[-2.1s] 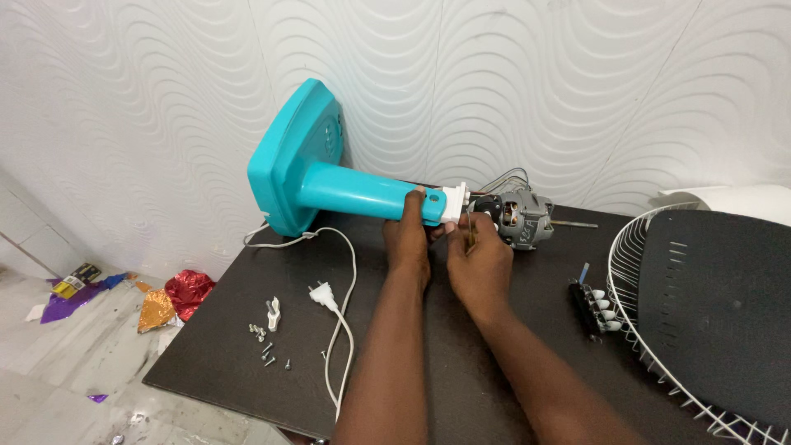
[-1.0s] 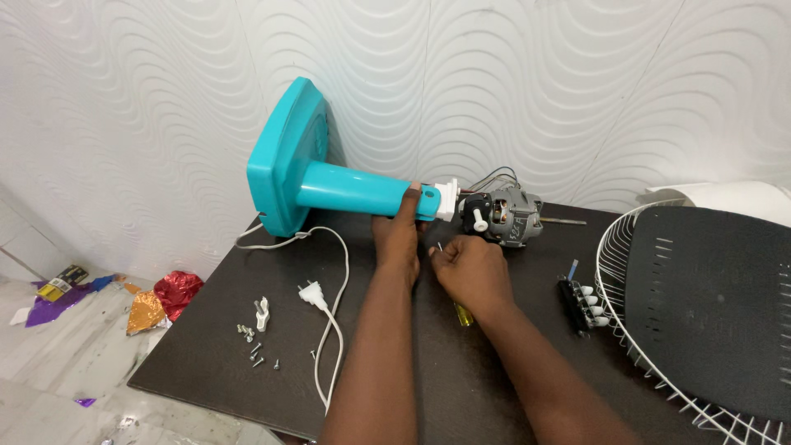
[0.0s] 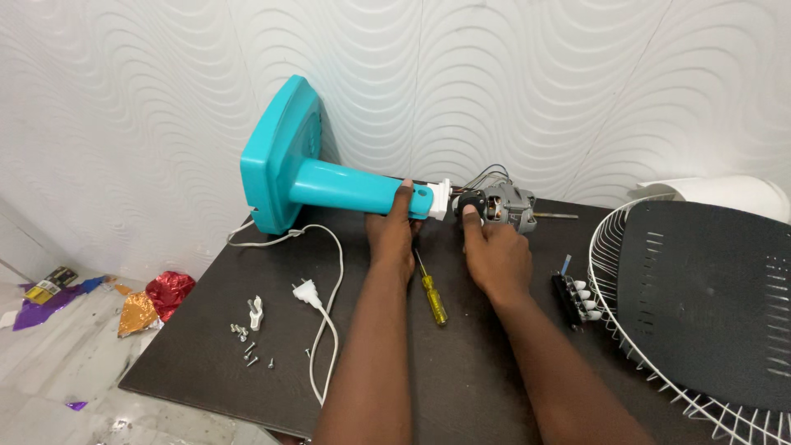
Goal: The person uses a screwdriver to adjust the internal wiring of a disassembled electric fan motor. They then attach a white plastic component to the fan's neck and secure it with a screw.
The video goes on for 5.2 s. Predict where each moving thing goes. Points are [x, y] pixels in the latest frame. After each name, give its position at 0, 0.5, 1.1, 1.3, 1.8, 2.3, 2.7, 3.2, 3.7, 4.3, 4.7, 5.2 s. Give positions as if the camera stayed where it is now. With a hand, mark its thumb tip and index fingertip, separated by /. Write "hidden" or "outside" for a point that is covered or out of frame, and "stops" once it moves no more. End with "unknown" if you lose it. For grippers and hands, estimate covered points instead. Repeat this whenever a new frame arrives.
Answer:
left hand: [409, 182]/[401, 187] [410, 184]/[401, 187] [414, 191]/[369, 196] [415, 190]/[367, 192] [398, 193]/[371, 193] [402, 195]/[378, 194] [406, 201]/[377, 194] [409, 200]/[383, 194] [407, 203]/[378, 197] [405, 200]/[375, 202] [408, 197]/[380, 197] [408, 197]/[381, 195]
right hand: [468, 207]/[471, 246] [486, 220]/[474, 244] [482, 220]/[472, 240] [483, 219]/[473, 240] [482, 222]/[473, 244] [480, 221]/[471, 244] [482, 222]/[472, 245] [483, 220]/[473, 246] [469, 215]/[481, 218] [272, 310]/[274, 290] [243, 336]/[216, 299] [258, 323]/[248, 319]

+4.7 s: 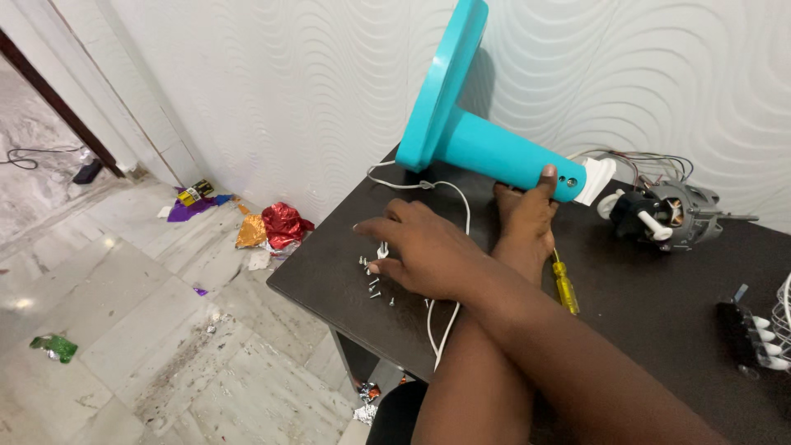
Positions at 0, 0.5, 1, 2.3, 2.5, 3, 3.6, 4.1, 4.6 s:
white plastic wing screw: [382, 252] [383, 255] [466, 188] [573, 184] [571, 184] [573, 185] [575, 186] [575, 184] [578, 199]
left hand: [557, 171]/[517, 166] [556, 171]/[519, 164] [499, 188]/[511, 170] [541, 165]/[521, 163] [541, 166]/[525, 162] [542, 167]/[524, 165] [543, 167]/[521, 163] [541, 166]/[532, 164] [534, 166]/[530, 168]
right hand: [377, 273]/[358, 232] [387, 265]/[378, 258] [462, 191]/[469, 180] [580, 197]/[585, 177] [574, 195]/[583, 180] [566, 189]/[585, 165] [583, 183]/[593, 194] [567, 186]/[577, 203] [562, 185]/[579, 192]

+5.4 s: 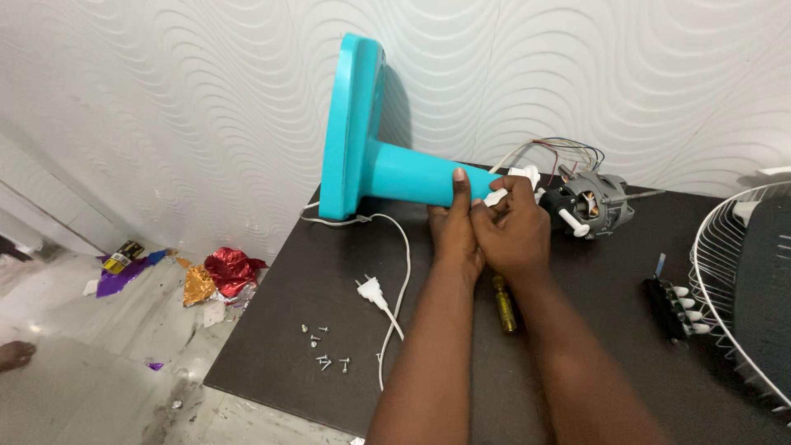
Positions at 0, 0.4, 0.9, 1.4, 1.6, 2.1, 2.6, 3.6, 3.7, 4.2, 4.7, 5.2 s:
right hand: [477, 204]/[496, 188] [479, 199]/[504, 202] [487, 195]/[495, 186] [481, 209]/[504, 186] [481, 203]/[502, 207] [481, 208]/[492, 182] [487, 197]/[504, 220] [484, 210]/[489, 180] [481, 209]/[492, 190] [493, 200]/[505, 182] [491, 200]/[511, 207] [491, 196]/[501, 198]

